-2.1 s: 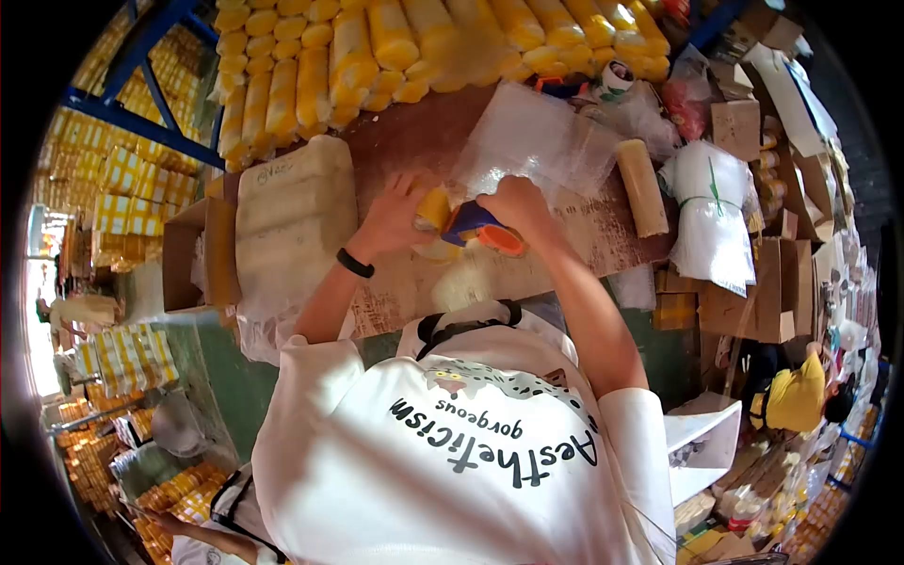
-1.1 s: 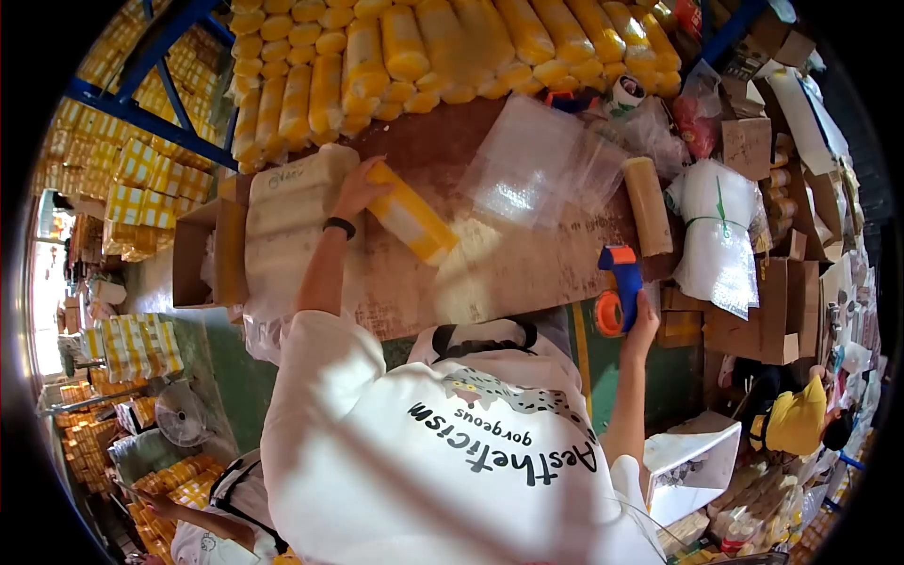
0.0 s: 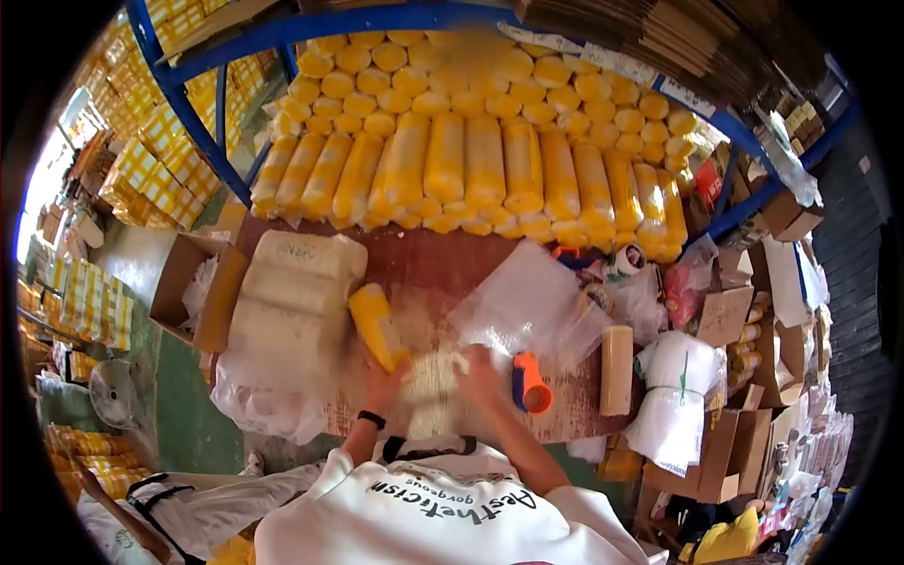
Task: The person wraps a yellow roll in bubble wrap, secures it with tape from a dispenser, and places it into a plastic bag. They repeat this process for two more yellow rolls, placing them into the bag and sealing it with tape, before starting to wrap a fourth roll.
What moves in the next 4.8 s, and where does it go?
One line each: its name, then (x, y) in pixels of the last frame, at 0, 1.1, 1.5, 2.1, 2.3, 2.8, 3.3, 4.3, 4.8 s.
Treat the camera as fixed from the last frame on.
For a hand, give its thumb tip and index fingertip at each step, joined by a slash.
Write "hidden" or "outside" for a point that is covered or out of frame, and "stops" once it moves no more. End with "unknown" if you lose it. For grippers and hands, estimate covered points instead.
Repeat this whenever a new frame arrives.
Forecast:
yellow tape-wrapped roll: (377, 326) (374, 145) (368, 160) stops
blue and orange tape dispenser: (530, 384) (530, 384) (530, 386) (575, 402) (579, 387) (575, 393) stops
pale beige roll: (616, 370) (616, 370) (616, 370) (616, 370) (616, 370) (616, 368) (607, 421) (486, 464) (502, 466)
clear bubble wrap bag: (518, 304) (518, 304) (518, 303) (509, 307) (509, 306) (476, 333) (482, 330) (477, 346) (493, 343)
left hand: (400, 360)/(363, 340) (390, 164)/(371, 144) (495, 341)/(505, 325) (544, 366)/(556, 356) (486, 384)/(495, 371) (476, 418)/(478, 407) (453, 415)/(453, 410) (460, 393)/(455, 393) (483, 401)/(482, 396)
right hand: (454, 366)/(467, 350) (485, 359)/(482, 356) (519, 409)/(530, 401) (557, 419)/(569, 414) (577, 408)/(588, 399) (605, 394)/(635, 377) (602, 449)/(606, 429) (497, 502)/(471, 477) (523, 486)/(494, 479)

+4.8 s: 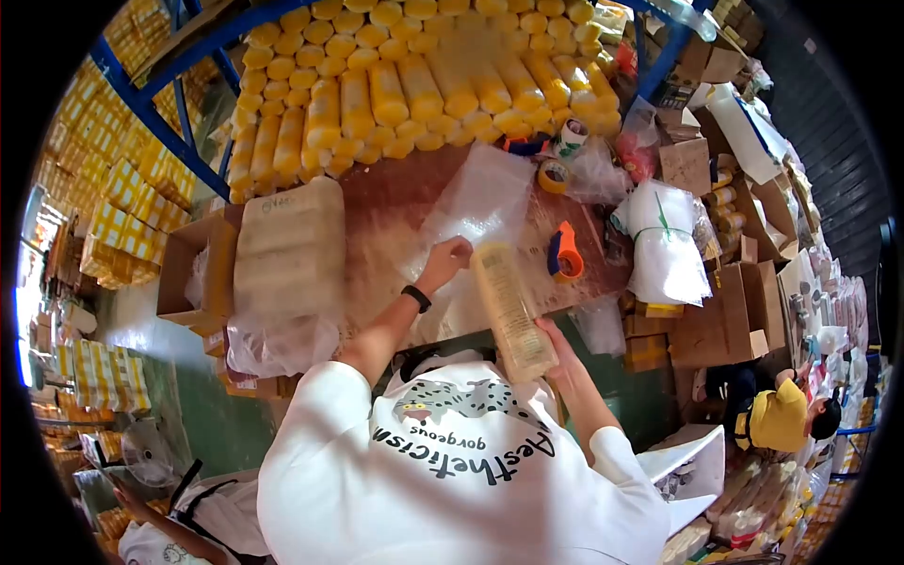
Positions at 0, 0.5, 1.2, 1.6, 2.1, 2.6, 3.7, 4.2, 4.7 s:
pale beige roll: (511, 311) (518, 308) (522, 311) (514, 311) (488, 328) (484, 329) (434, 266) (430, 310) (427, 308)
clear bubble wrap bag: (472, 226) (501, 235) (508, 219) (497, 236) (498, 244) (492, 247) (438, 264) (420, 299) (419, 301)
left hand: (472, 255)/(471, 252) (512, 282)/(518, 280) (499, 289)/(517, 282) (509, 292)/(507, 290) (488, 353)/(454, 285) (460, 312)/(453, 286) (399, 248)/(408, 251) (368, 298)/(368, 292) (391, 333)/(389, 310)
right hand: (537, 317)/(508, 325) (542, 326)/(516, 323) (557, 339)/(513, 320) (560, 333)/(499, 327) (516, 335)/(521, 304) (519, 303)/(517, 301) (474, 258)/(468, 262) (463, 290)/(454, 266) (475, 310)/(469, 294)

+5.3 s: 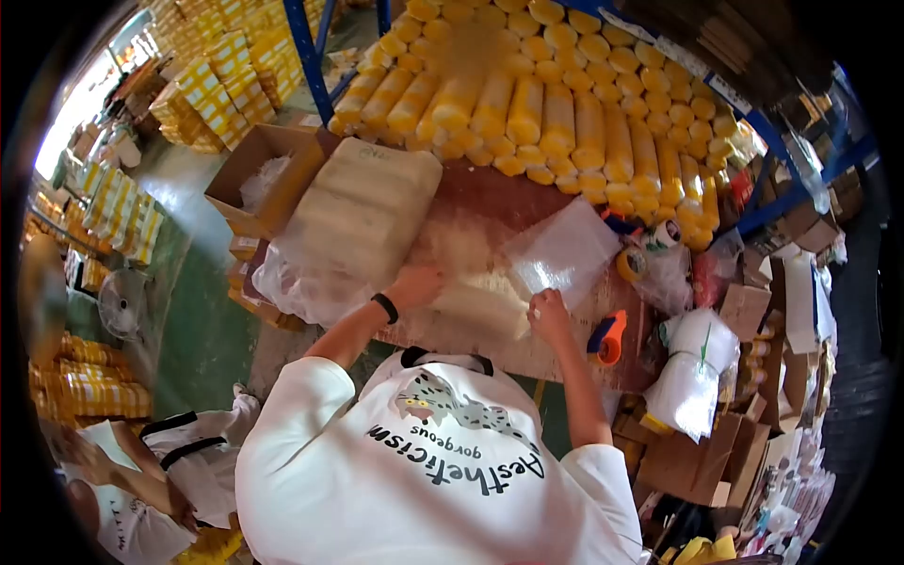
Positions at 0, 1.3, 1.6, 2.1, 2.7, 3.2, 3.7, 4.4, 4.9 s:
pale beige roll: (476, 305) (469, 322) (478, 270) (498, 269) (461, 280) (462, 282) (476, 296) (501, 292) (510, 315)
clear bubble wrap bag: (476, 298) (467, 316) (476, 276) (499, 274) (459, 279) (462, 282) (476, 296) (500, 295) (509, 315)
left hand: (436, 287)/(438, 284) (494, 279)/(499, 248) (453, 298)/(459, 277) (457, 270)/(459, 269) (414, 265)/(405, 236) (429, 256)/(437, 249) (449, 283)/(447, 276) (474, 276)/(476, 273) (456, 319)/(464, 309)
right hand: (529, 312)/(534, 307) (510, 296)/(507, 289) (500, 296)/(500, 294) (528, 280)/(526, 279) (448, 261)/(450, 259) (488, 309)/(497, 281) (520, 308)/(524, 305) (529, 312)/(532, 301) (529, 355)/(529, 349)

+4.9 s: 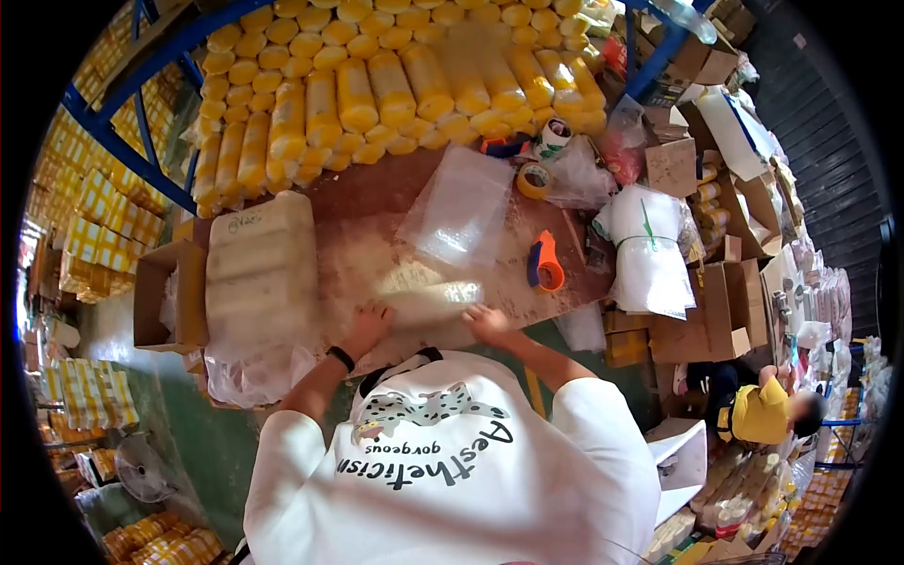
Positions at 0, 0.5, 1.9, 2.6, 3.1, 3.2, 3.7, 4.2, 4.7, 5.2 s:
blue and orange tape dispenser: (545, 263) (544, 255) (471, 350) (471, 274) (464, 313) (462, 324) (470, 359) (460, 370) (459, 369) (455, 325)
pale beige roll: (427, 302) (411, 291) (411, 291) (411, 291) (411, 291) (411, 291) (411, 291) (423, 304) (422, 307) (416, 278)
clear bubble wrap bag: (427, 302) (413, 291) (413, 291) (413, 291) (413, 291) (413, 291) (413, 291) (427, 304) (427, 306) (420, 278)
left hand: (386, 329)/(387, 316) (392, 347)/(388, 345) (411, 222)/(411, 220) (462, 201)/(457, 202) (452, 252)/(452, 259) (453, 259)/(452, 269) (456, 291)/(453, 281) (452, 295)/(449, 277) (433, 327)/(451, 295) (427, 297)/(446, 255)
right hand: (471, 325)/(468, 319) (528, 272)/(539, 276) (485, 386)/(482, 378) (484, 274)/(470, 273) (473, 310)/(464, 310) (472, 325)/(463, 324) (480, 371)/(469, 367) (463, 393)/(462, 393) (457, 389)/(462, 395) (452, 337)/(456, 345)

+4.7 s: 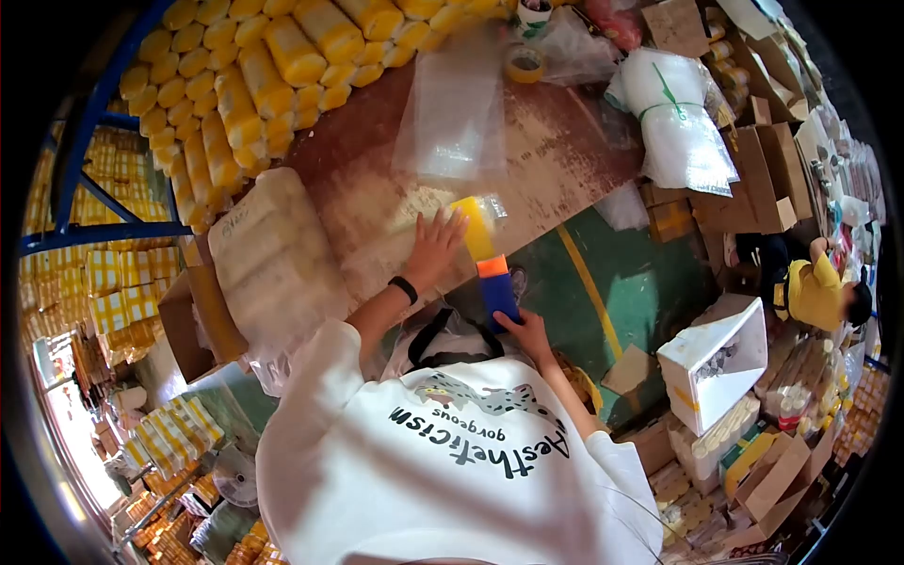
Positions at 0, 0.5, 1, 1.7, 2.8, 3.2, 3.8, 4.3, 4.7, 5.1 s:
blue and orange tape dispenser: (497, 291) (480, 243) (489, 279) (481, 257) (466, 227) (464, 224) (479, 244) (472, 233) (472, 224) (469, 226)
pale beige roll: (436, 240) (421, 210) (422, 208) (424, 212) (426, 209) (415, 200) (416, 212) (407, 194) stops
clear bubble wrap bag: (442, 237) (425, 209) (426, 207) (428, 211) (429, 207) (419, 198) (420, 210) (411, 192) stops
left hand: (457, 254)/(466, 216) (441, 225)/(449, 173) (439, 221)/(446, 171) (432, 215)/(436, 185) (429, 236)/(431, 196) (432, 222)/(421, 180) (429, 231)/(423, 187) (425, 211)/(422, 166) (427, 215)/(424, 169) (428, 218)/(427, 171)
right hand: (499, 315)/(507, 318) (479, 261)/(487, 266) (490, 296)/(497, 298) (483, 269)/(485, 283) (467, 238)/(478, 251) (465, 235)/(473, 249) (477, 248)/(492, 258) (471, 239)/(486, 251) (462, 213)/(482, 225) (463, 205)/(476, 212)

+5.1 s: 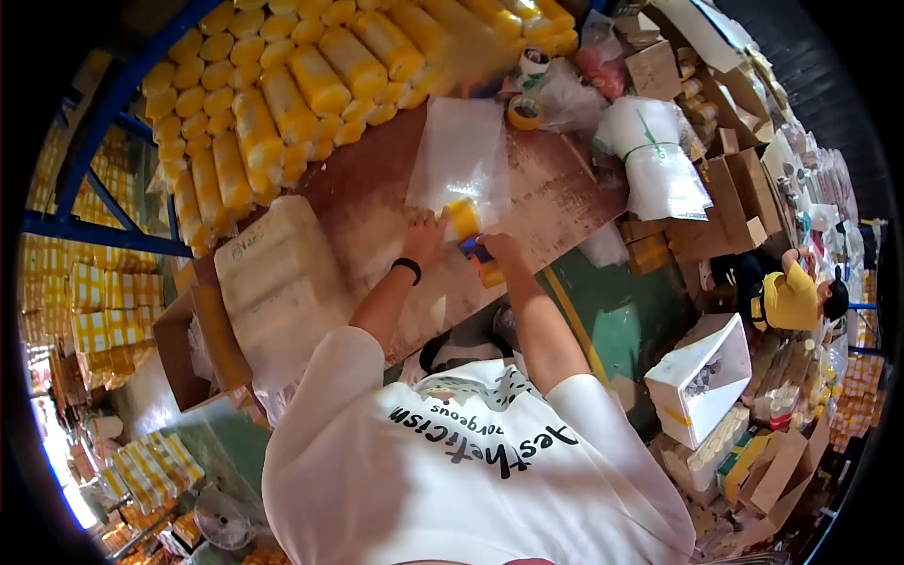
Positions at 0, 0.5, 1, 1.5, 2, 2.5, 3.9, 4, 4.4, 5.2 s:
blue and orange tape dispenser: (482, 258) (484, 263) (514, 275) (505, 319) (429, 335) (416, 303) (405, 256) (402, 255) (422, 287) (405, 259)
pale beige roll: (427, 232) (432, 241) (433, 248) (423, 249) (423, 249) (423, 249) (413, 224) (413, 222) (414, 220) (404, 205)
clear bubble wrap bag: (431, 230) (436, 239) (437, 246) (428, 246) (428, 246) (428, 246) (420, 220) (419, 219) (420, 216) (409, 201)
left hand: (444, 251)/(446, 207) (449, 264)/(447, 219) (453, 269)/(449, 222) (475, 305)/(490, 288) (395, 306)/(401, 305) (382, 225)/(381, 225) (385, 263)/(372, 220) (388, 268)/(372, 224) (389, 259)/(375, 222) (386, 257)/(366, 213)
right hand: (477, 239)/(487, 246) (482, 240)/(487, 246) (513, 263)/(521, 274) (509, 350)/(520, 328) (442, 356)/(459, 343) (423, 312)/(428, 317) (405, 262)/(420, 270) (403, 261)/(417, 268) (425, 292)/(437, 304) (409, 260)/(426, 273)

